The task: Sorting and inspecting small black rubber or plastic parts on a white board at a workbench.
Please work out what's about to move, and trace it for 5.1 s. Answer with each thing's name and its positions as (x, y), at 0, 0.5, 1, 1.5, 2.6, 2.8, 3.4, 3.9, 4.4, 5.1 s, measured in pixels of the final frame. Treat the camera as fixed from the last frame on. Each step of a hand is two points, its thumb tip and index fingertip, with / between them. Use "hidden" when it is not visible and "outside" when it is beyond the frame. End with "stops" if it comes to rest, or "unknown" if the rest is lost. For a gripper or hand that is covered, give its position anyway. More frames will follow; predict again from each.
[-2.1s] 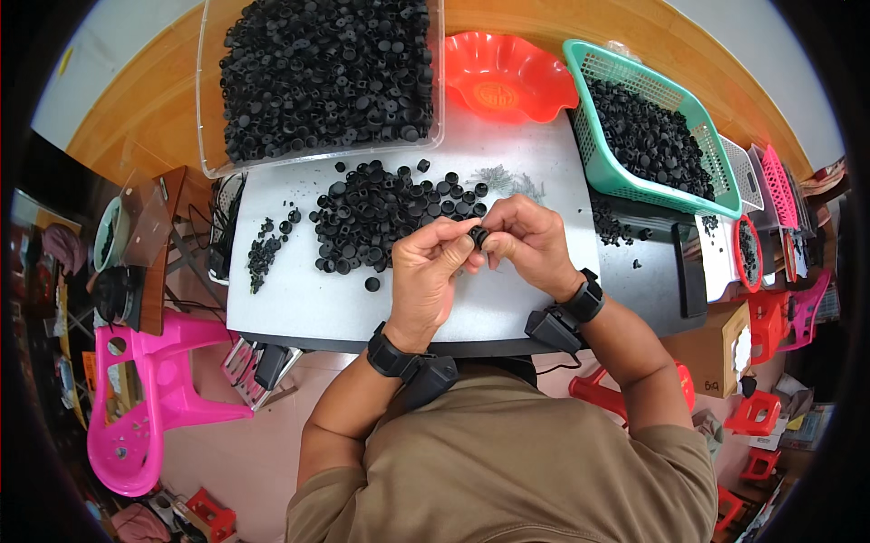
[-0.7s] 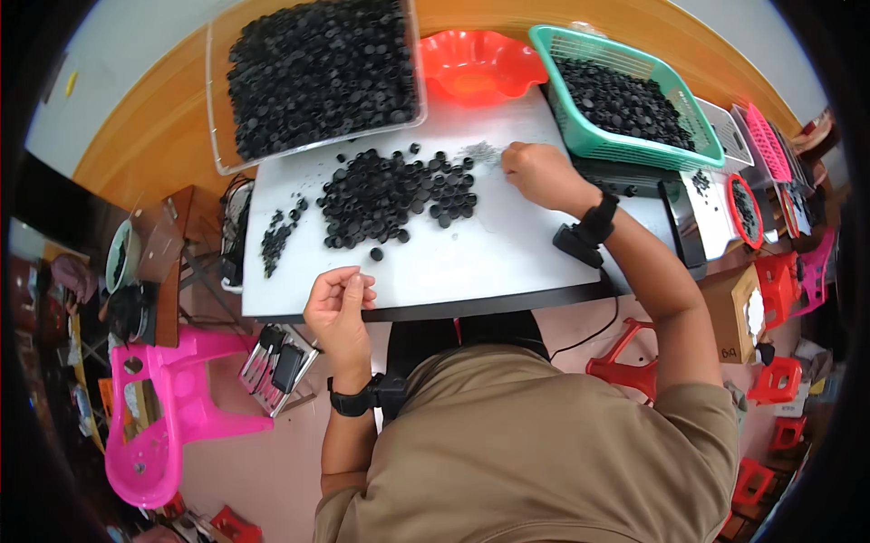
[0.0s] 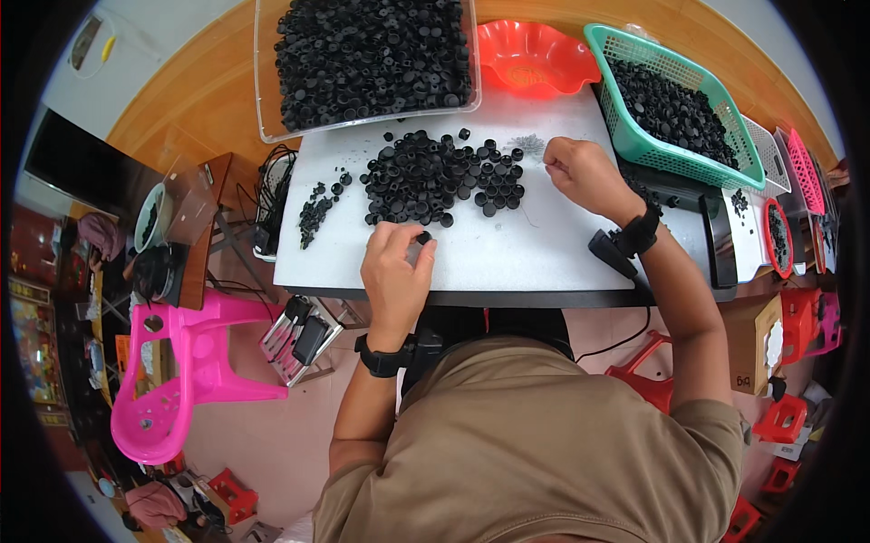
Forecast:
round black plastic cap: (424, 238) (468, 234) (468, 234) (468, 234) (468, 234) (468, 234) (468, 234) (468, 234) (468, 235) (508, 203)
small black plastic insert: hidden hidden (400, 222) (479, 218) (505, 216) (505, 215) (522, 205) (531, 191) (530, 186) (526, 201)
left hand: (428, 244)/(419, 231) (440, 246)/(436, 226) (403, 229)/(398, 215) (478, 226)/(479, 210) (505, 226)/(503, 211) (504, 225)/(503, 210) (516, 212)/(517, 198) (464, 199)/(468, 187) (468, 245)/(461, 228) (505, 220)/(502, 195)
right hand: (557, 167)/(553, 162) (551, 163)/(548, 160) (549, 166)/(547, 164) (531, 194)/(525, 188) (522, 219)/(522, 209) (522, 218)/(516, 205) (534, 199)/(527, 192) (540, 185)/(535, 185) (539, 190)/(533, 175) (535, 202)/(526, 192)

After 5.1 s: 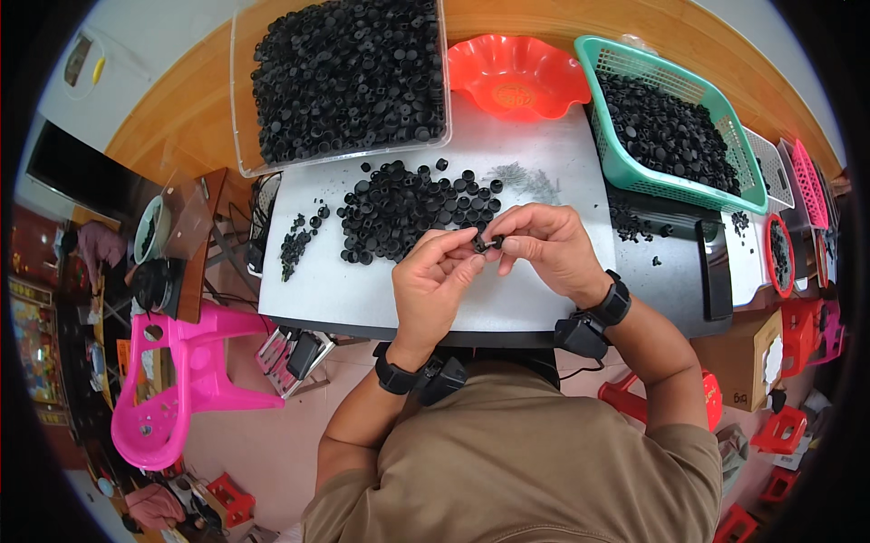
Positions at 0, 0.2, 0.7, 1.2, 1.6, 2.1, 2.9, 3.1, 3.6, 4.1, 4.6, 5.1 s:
left hand: (477, 259)/(474, 234) (472, 255)/(473, 232) (462, 255)/(475, 237) (466, 254)/(474, 234) (468, 251)/(479, 233) (467, 247)/(481, 232) (470, 242)/(485, 228) (468, 240)/(485, 227) (471, 241)/(486, 227) (483, 253)/(487, 228) stops
right hand: (507, 243)/(498, 233) (508, 242)/(500, 236) (500, 254)/(497, 245) (495, 255)/(492, 246) (497, 252)/(492, 244) (500, 247)/(496, 238) (504, 238)/(501, 236) (502, 238)/(502, 237) (503, 238)/(501, 235) (507, 239)/(503, 234) (501, 248)/(499, 240) (503, 253)/(498, 244)

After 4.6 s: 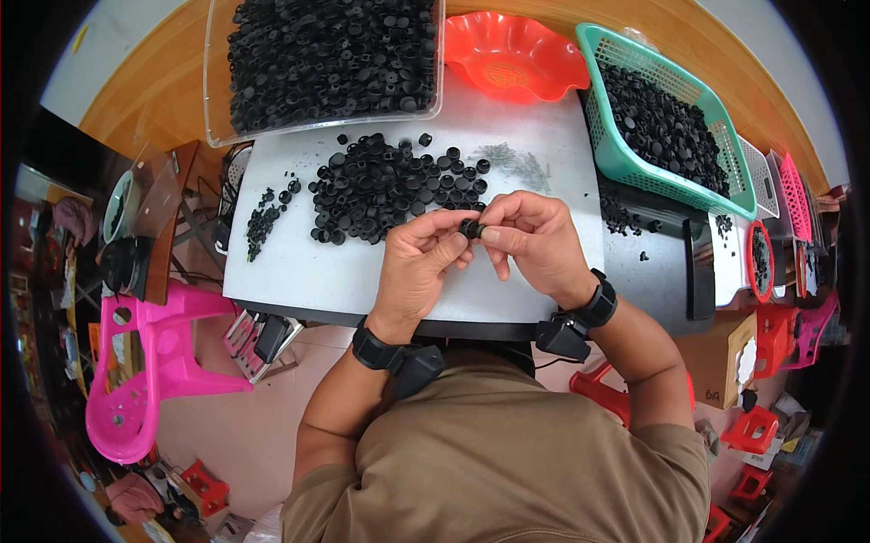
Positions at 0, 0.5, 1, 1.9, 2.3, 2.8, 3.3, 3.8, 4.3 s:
round black plastic cap: (470, 228) (470, 229) (473, 229) (472, 239) (471, 229) (656, 133) hidden hidden hidden
left hand: (466, 238)/(472, 214) (463, 239)/(472, 211) (475, 246)/(476, 214) (470, 244)/(474, 219) (468, 236)/(474, 215) (429, 253)/(444, 248) (417, 262)/(425, 255) (410, 263)/(416, 255) (358, 247)/(351, 234)
right hand: (488, 232)/(486, 224) (490, 238)/(486, 229) (496, 231)/(492, 224) (486, 236)/(487, 232) (486, 234)/(488, 216) (652, 145)/(654, 129) (536, 190)/(537, 184) (543, 179)/(542, 178) (549, 181)/(544, 175)

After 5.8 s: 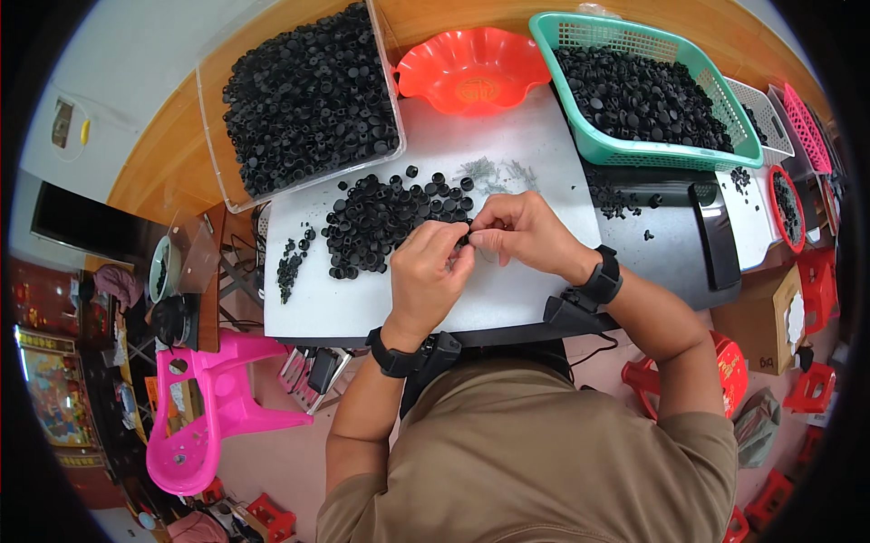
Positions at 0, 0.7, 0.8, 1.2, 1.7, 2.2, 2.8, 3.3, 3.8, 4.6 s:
small black plastic insert: (464, 240) (465, 230) (461, 230) (460, 233) (468, 238) (483, 213) (475, 225) (480, 225) (476, 227) (470, 235)
left hand: (466, 245)/(465, 230) (470, 243)/(466, 223) (464, 241)/(463, 222) (458, 242)/(460, 221) (467, 244)/(472, 226) (448, 243)/(457, 233) (459, 253)/(452, 239) (456, 244)/(453, 223) (452, 252)/(451, 228) (448, 253)/(448, 228)
right hand: (476, 238)/(478, 239) (478, 233)/(479, 238) (481, 228)/(477, 232) (482, 232)/(476, 230) (484, 231)/(481, 224) (488, 222)/(482, 208) (482, 229)/(474, 220) (485, 225)/(474, 219) (484, 232)/(473, 225) (477, 242)/(472, 234)

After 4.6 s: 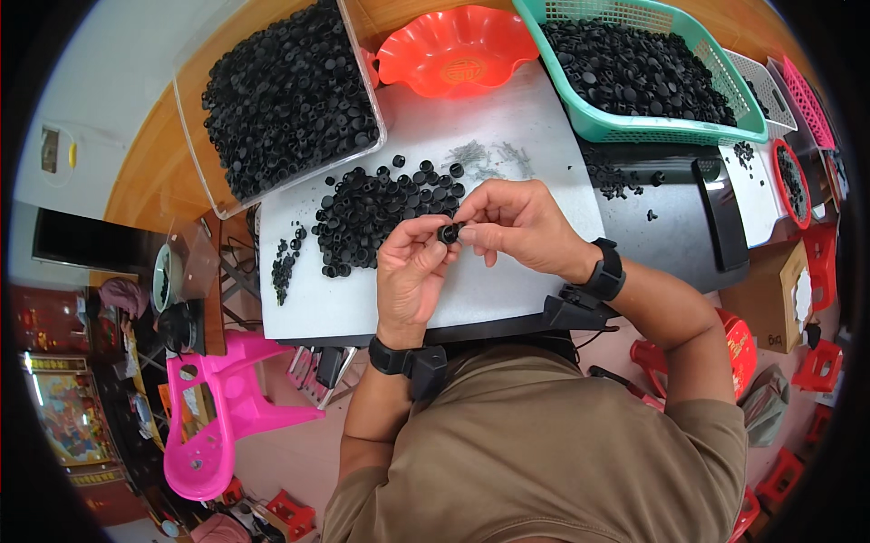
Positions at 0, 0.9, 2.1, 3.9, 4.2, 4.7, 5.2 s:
round black plastic cap: (449, 233) (454, 233) (457, 235) (452, 219) (455, 219) (459, 221) (575, 92)
left hand: (439, 246)/(438, 219) (454, 245)/(447, 223) (453, 240)/(454, 222) (442, 221)/(448, 207) (444, 222)/(451, 212) (447, 221)/(453, 216) (431, 247)/(438, 238)
right hand: (468, 233)/(463, 225) (469, 230)/(473, 230) (471, 237)/(474, 236) (466, 237)/(450, 211) (469, 230)/(456, 211) (473, 222)/(457, 211) (586, 102)/(579, 92)

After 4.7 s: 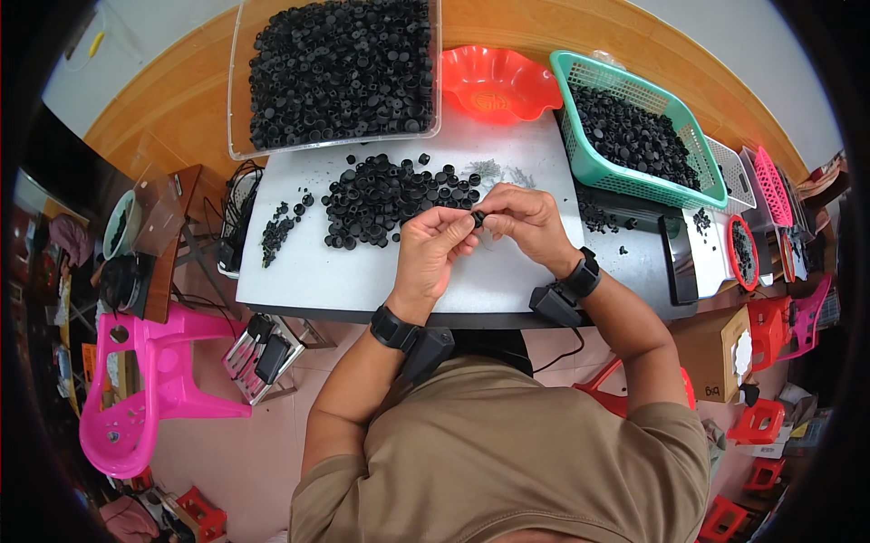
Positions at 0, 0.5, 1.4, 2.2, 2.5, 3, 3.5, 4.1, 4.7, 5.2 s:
round black plastic cap: (477, 219) (595, 138) hidden hidden hidden hidden hidden hidden hidden hidden
left hand: (466, 217)/(470, 214) (451, 233)/(457, 229) (424, 257)/(425, 251) (388, 226)/(384, 208) (390, 222)/(383, 205) (457, 234)/(456, 220) (458, 234)/(462, 221) (438, 252)/(433, 237) (465, 246)/(468, 235) (475, 238)/(473, 222)
right hand: (487, 223)/(477, 210) (601, 147)/(597, 139) (522, 190)/(521, 188) (505, 200)/(502, 193) (503, 203)/(501, 197) (482, 225)/(480, 220) (489, 223)/(489, 220) (493, 218)/(489, 215) (490, 227)/(487, 228) (483, 224)/(482, 228)

